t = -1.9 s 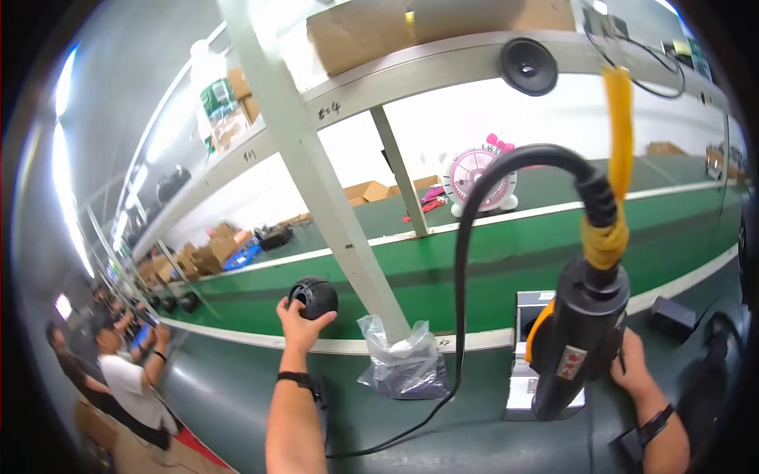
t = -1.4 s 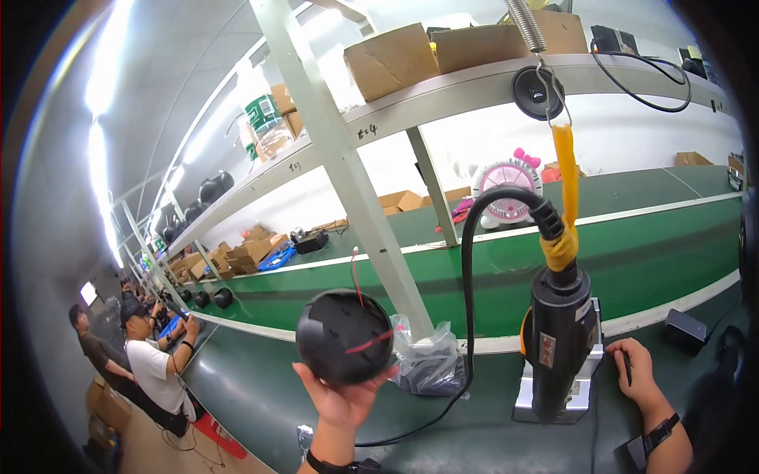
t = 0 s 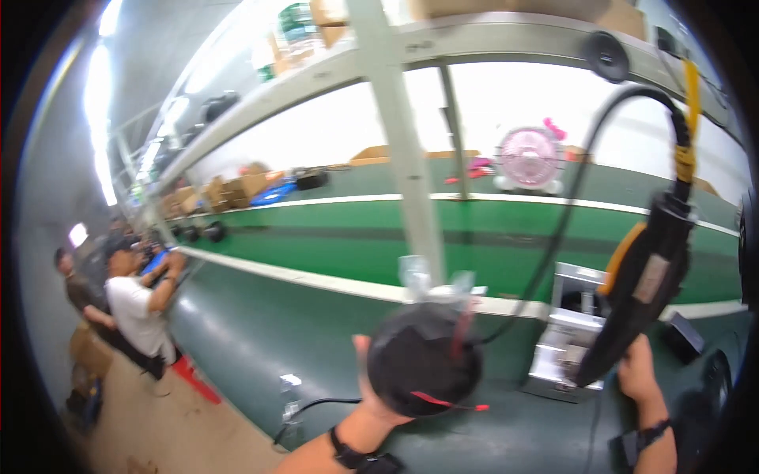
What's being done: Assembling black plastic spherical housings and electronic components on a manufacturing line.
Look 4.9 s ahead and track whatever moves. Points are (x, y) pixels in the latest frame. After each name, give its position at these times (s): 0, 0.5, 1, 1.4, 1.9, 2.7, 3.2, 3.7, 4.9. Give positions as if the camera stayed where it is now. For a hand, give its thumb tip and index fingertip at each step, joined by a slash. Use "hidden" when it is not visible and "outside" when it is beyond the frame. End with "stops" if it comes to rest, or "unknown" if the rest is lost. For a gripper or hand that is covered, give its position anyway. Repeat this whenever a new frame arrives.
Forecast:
black spherical housing with red wires: (423, 359) (359, 366) (290, 367) hidden (114, 407) (304, 237) (336, 227) stops
left hand: (366, 331)/(440, 321) (358, 326)/(427, 308) (353, 316)/(415, 294) (329, 315)/(386, 289) (345, 302)/(368, 287) (348, 227)/(373, 243) (353, 259)/(357, 275) (367, 260)/(369, 265) (289, 382)/(265, 368)

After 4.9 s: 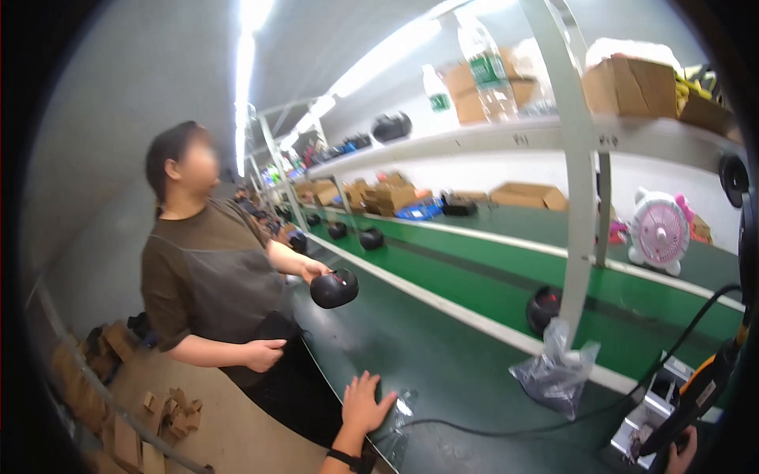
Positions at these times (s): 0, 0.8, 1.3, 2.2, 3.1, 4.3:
black spherical housing with red wires: (334, 288) (388, 330) (416, 351) outside outside outside
left hand: (394, 396)/(374, 377) (395, 348)/(369, 319) (424, 393)/(389, 359) outside outside outside
right hand: (671, 446)/(685, 428) (673, 447)/(685, 430) (677, 445)/(691, 431) outside outside unknown

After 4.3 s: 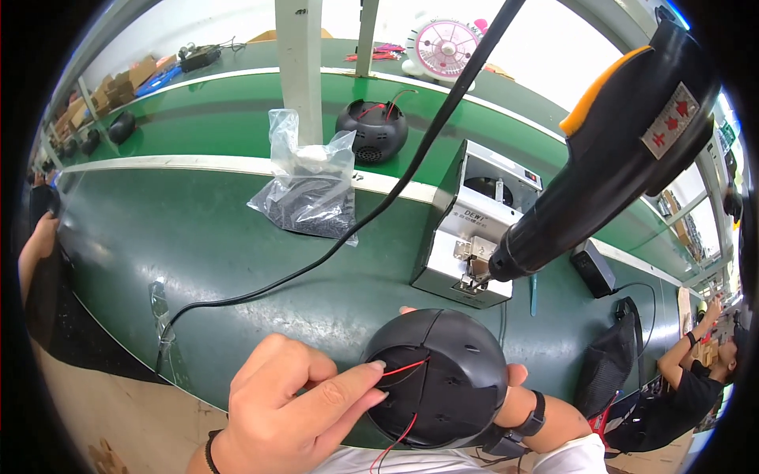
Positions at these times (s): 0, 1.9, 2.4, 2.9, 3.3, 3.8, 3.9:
black spherical housing with red wires: (435, 378) (426, 378) (422, 377) (417, 380) (420, 383) (431, 378) (431, 378)
left hand: (367, 398)/(376, 376) (362, 378)/(389, 358) (367, 383)/(386, 368) (367, 379)/(382, 369) (358, 391)/(375, 375) (376, 382)/(373, 378) (383, 380)/(373, 380)
right hand: (549, 364)/(403, 322) (512, 357)/(406, 336) (505, 360)/(398, 349) (490, 369)/(396, 354) (490, 379)/(392, 347) (516, 392)/(407, 314) (523, 398)/(413, 308)

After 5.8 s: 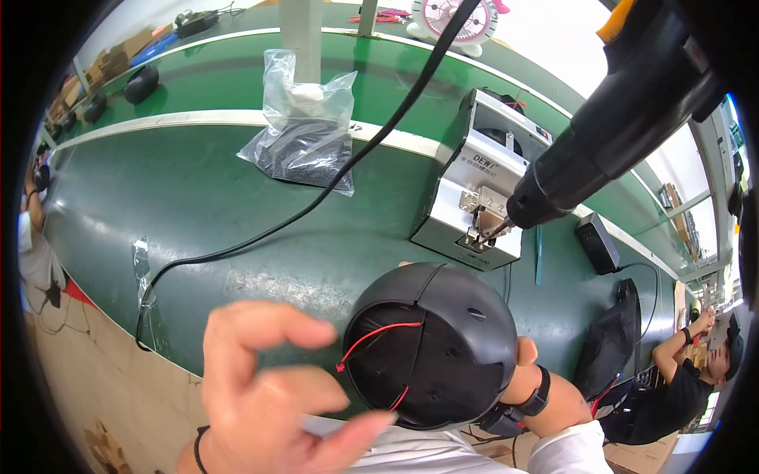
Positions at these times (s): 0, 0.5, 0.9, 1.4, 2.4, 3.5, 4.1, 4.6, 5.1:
black spherical housing with red wires: (429, 345) (434, 352) (441, 352) (431, 349) (411, 351) (390, 349) (365, 352) (375, 333) (393, 324)
left hand: (381, 415)/(324, 400) (376, 398)/(370, 394) (389, 390)/(380, 395) (378, 380)/(367, 380) (364, 366)/(353, 363) (384, 450)/(343, 281) (353, 437)/(324, 282) (367, 397)/(329, 266) (384, 378)/(322, 253)
right hand: (552, 350)/(409, 280) (572, 364)/(408, 268) (576, 361)/(409, 272) (553, 382)/(415, 256) (453, 441)/(460, 276) (422, 442)/(425, 277) (394, 442)/(405, 268) (391, 433)/(421, 255) (383, 402)/(412, 288)

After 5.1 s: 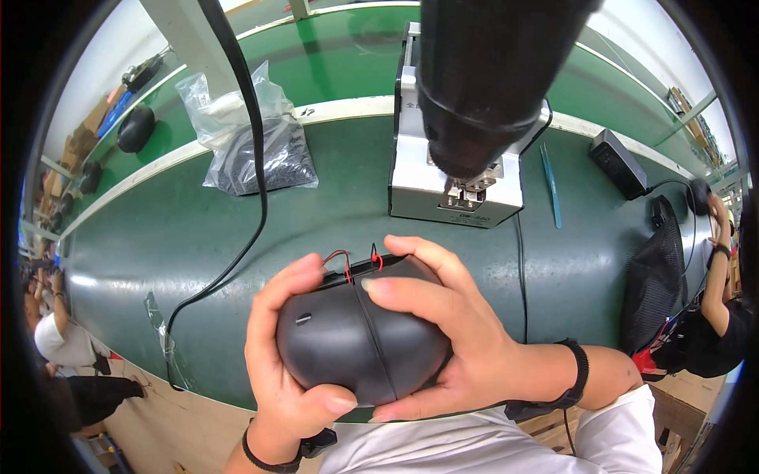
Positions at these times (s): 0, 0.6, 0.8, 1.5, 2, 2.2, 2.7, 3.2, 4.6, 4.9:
black spherical housing with red wires: (364, 332) (365, 333) (367, 346) (357, 359) (363, 358) (359, 358) (353, 355) (362, 359) (309, 366) (311, 364)
left hand: (346, 405)/(284, 265) (371, 419)/(309, 310) (392, 421)/(342, 363) (420, 429)/(284, 368) (396, 416)/(298, 361) (390, 404)/(311, 365) (398, 412)/(306, 355) (378, 455)/(285, 312) (225, 378)/(296, 277) (325, 449)/(245, 289)
right hand: (382, 411)/(364, 293) (381, 415)/(369, 317) (390, 430)/(366, 303) (414, 442)/(342, 329) (410, 431)/(358, 294) (403, 420)/(358, 304) (387, 439)/(346, 310) (426, 430)/(348, 296) (347, 430)/(261, 355) (347, 420)/(284, 302)

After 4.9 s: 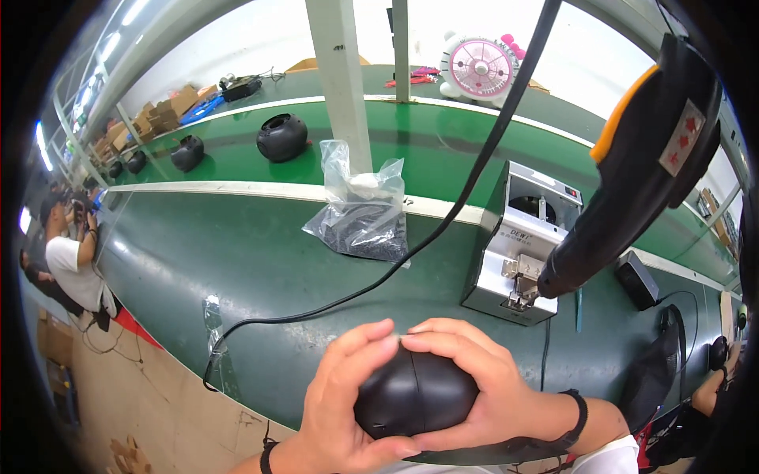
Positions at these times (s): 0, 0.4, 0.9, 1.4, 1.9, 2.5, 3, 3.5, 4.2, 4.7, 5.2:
black spherical housing with red wires: (415, 387) (413, 375) (412, 378) (402, 378) (412, 394) (401, 415) (404, 423) (405, 421) (406, 421) (420, 425) (422, 419)
left hand: (413, 447)/(376, 328) (408, 395)/(393, 336) (409, 407)/(394, 339) (394, 397)/(388, 338) (412, 436)/(400, 374) (400, 439)/(396, 415) (407, 440)/(391, 443) (407, 458)/(395, 431) (398, 415)/(392, 411) (408, 432)/(395, 440) (424, 440)/(404, 452)
right hand: (413, 438)/(410, 343) (419, 425)/(409, 328) (415, 430)/(411, 331) (400, 426)/(406, 327) (401, 440)/(419, 340) outside/(420, 412) outside/(422, 437) outside/(422, 441) (410, 464)/(420, 414) (417, 427)/(459, 427) (422, 437)/(453, 431)

